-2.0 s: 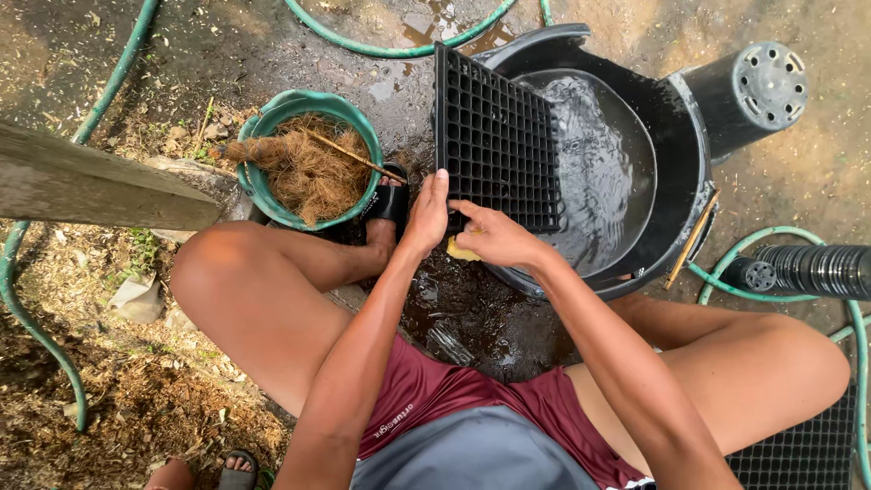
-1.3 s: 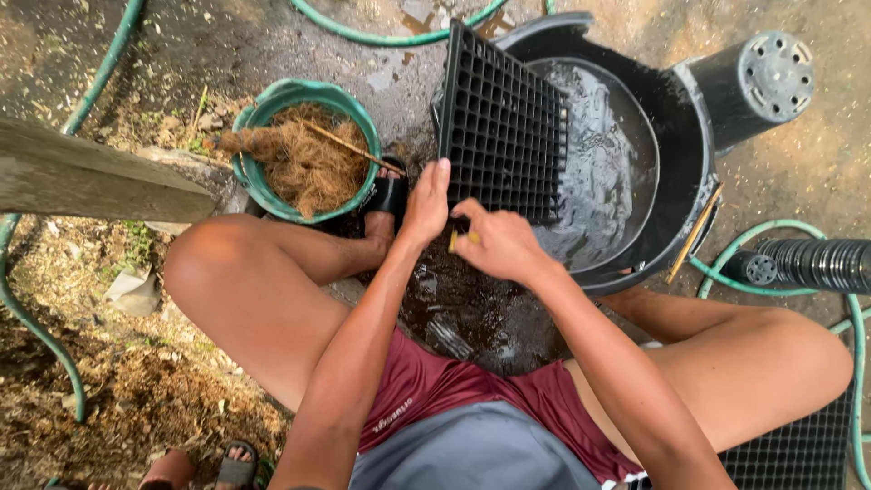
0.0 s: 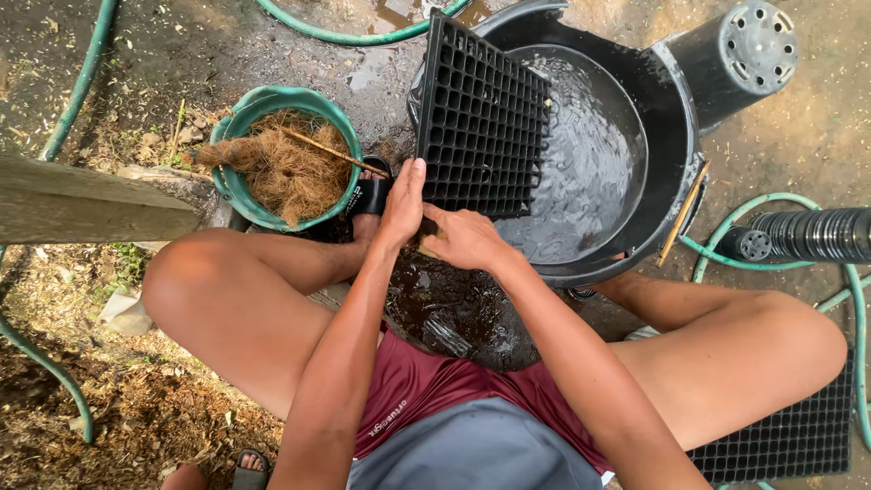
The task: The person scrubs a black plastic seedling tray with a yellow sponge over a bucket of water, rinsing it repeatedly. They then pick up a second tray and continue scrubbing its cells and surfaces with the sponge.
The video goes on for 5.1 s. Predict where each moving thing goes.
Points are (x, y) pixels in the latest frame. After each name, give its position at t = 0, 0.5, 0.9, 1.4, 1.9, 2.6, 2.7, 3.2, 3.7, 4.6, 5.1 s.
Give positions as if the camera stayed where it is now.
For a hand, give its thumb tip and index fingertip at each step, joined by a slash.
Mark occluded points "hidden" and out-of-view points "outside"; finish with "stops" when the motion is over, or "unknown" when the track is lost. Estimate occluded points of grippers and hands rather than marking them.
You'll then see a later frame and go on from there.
black plastic seedling tray: (479, 125) (484, 125) (474, 122) (473, 125) (468, 126) (483, 113) (490, 110) (484, 124) stops
yellow sponge: (431, 248) (430, 249) (489, 229) (592, 220) (589, 213) (585, 202) (594, 216) (525, 179) (495, 205) (436, 256) (576, 213)
left hand: (417, 161)/(416, 157) (419, 164)/(416, 159) (406, 160)/(408, 158) (403, 160)/(398, 159) (398, 156)/(405, 163) (442, 161)/(433, 145) (446, 160)/(440, 144) (418, 174)/(413, 167) (415, 172)/(416, 164) (415, 164)/(414, 151) (421, 166)/(413, 148)
right hand: (428, 240)/(425, 207) (429, 238)/(427, 207) (492, 211)/(480, 211) (605, 199)/(596, 191) (444, 163)/(458, 184) (590, 185)/(585, 180) (602, 196)/(597, 192) (525, 153)/(525, 175) (450, 228)/(435, 203) (427, 244)/(424, 203) (581, 198)/(572, 196)

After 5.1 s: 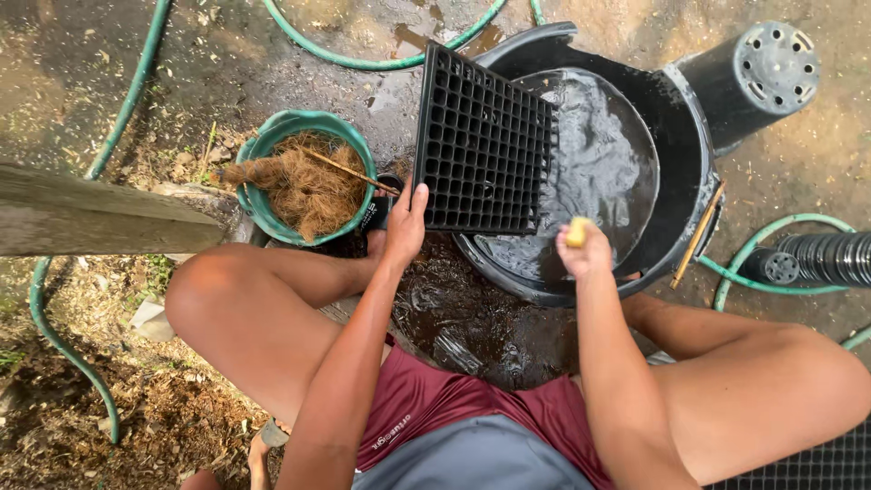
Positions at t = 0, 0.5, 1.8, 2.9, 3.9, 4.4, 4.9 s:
yellow sponge: (578, 233) (501, 219) hidden hidden (434, 238) (455, 230) (476, 221)
right hand: (583, 219)/(575, 216) (504, 196)/(499, 213) (448, 238)/(445, 225) (458, 247)/(446, 209) (437, 217)/(440, 203) (476, 223)/(445, 206) (466, 202)/(458, 201)

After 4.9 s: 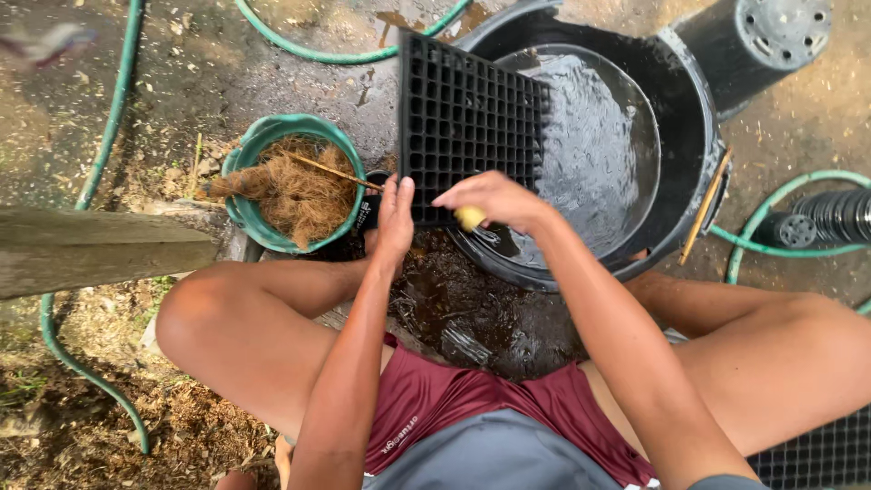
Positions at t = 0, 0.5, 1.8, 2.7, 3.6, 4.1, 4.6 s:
black plastic seedling tray: (470, 131) (472, 140) (474, 151) stops
yellow sponge: (468, 216) (609, 217) (459, 237) (477, 238) (485, 202) (490, 180) (624, 211)
left hand: (407, 183)/(412, 173) (409, 187)/(399, 177) (412, 186)/(416, 181) (414, 189)/(413, 185) stops
right hand: (456, 198)/(448, 197) (616, 195)/(617, 189) (447, 226)/(438, 200) (467, 224)/(445, 206) (444, 206)/(452, 190) (477, 186)/(473, 174) (625, 191)/(622, 183)

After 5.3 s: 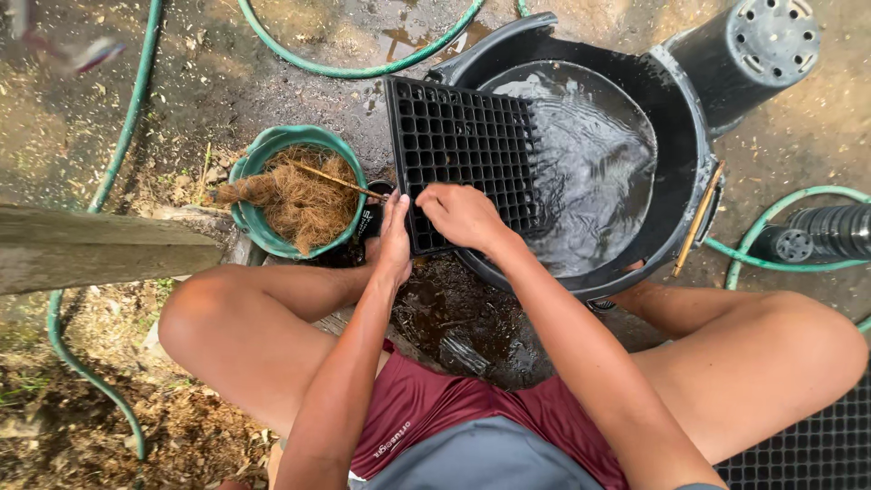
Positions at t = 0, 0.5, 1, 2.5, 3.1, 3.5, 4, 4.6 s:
yellow sponge: hidden hidden hidden (439, 266) (437, 263) (550, 206) (586, 204) (435, 189)
left hand: (402, 200)/(405, 189) (408, 197)/(411, 178) (414, 195)/(418, 174) (412, 199)/(411, 174) (410, 197)/(412, 174) (409, 196)/(409, 173) (405, 199)/(408, 184) (400, 196)/(405, 191)
right hand: (423, 203)/(420, 206) (427, 233)/(420, 221) (431, 228)/(429, 214) (424, 253)/(413, 223) (429, 253)/(424, 218) (548, 184)/(540, 184) (596, 184)/(587, 185) (436, 162)/(428, 188)

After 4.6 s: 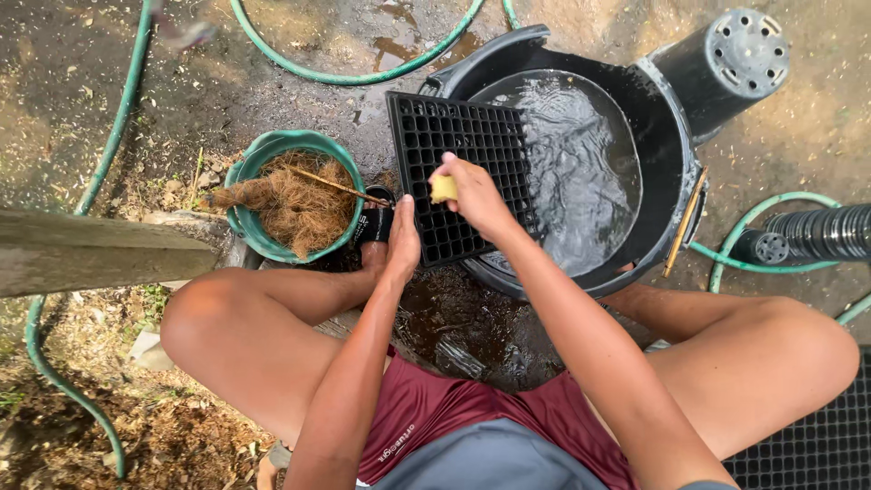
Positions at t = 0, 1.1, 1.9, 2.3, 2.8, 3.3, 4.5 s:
yellow sponge: (442, 188) (435, 232) (440, 250) (459, 238) (449, 246) (441, 252) (460, 237)
right hand: (444, 162)/(435, 188) (429, 213)/(423, 215) (427, 240)/(425, 209) (448, 233)/(436, 204) (451, 226)/(428, 206) (431, 236)/(419, 210) (450, 223)/(438, 211)

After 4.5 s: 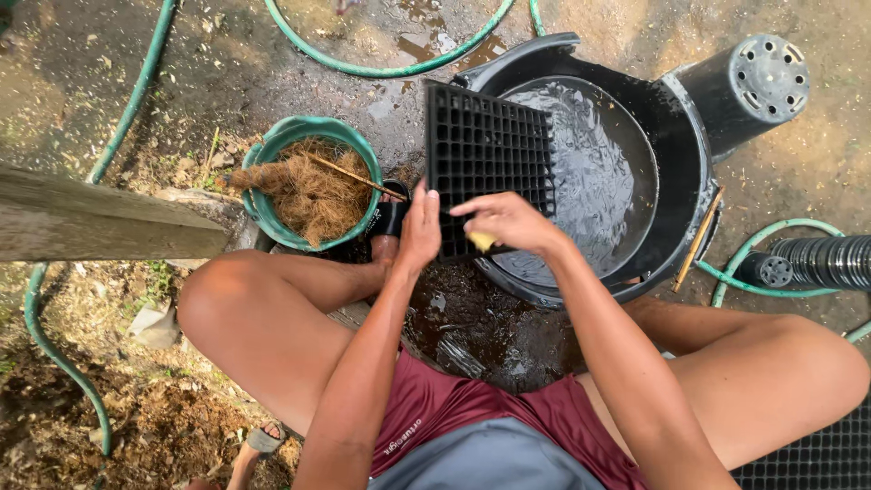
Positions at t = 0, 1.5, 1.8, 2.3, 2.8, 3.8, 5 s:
black plastic seedling tray: (487, 170) (485, 177) (495, 176) (491, 181) (496, 181) (496, 181) (492, 189)
yellow sponge: (480, 238) (515, 183) (605, 218) (584, 207) hidden hidden (486, 257)
left hand: (432, 191)/(425, 175) (427, 194)/(429, 184) (439, 196)/(442, 183) (436, 200)/(424, 191) (445, 205)/(442, 189) (449, 205)/(441, 185) (445, 212)/(438, 194)
right hand: (472, 223)/(460, 210) (517, 153)/(516, 171) (615, 200)/(601, 196) (590, 182)/(584, 190) (474, 229)/(464, 214) (471, 227)/(469, 215) (474, 242)/(457, 218)

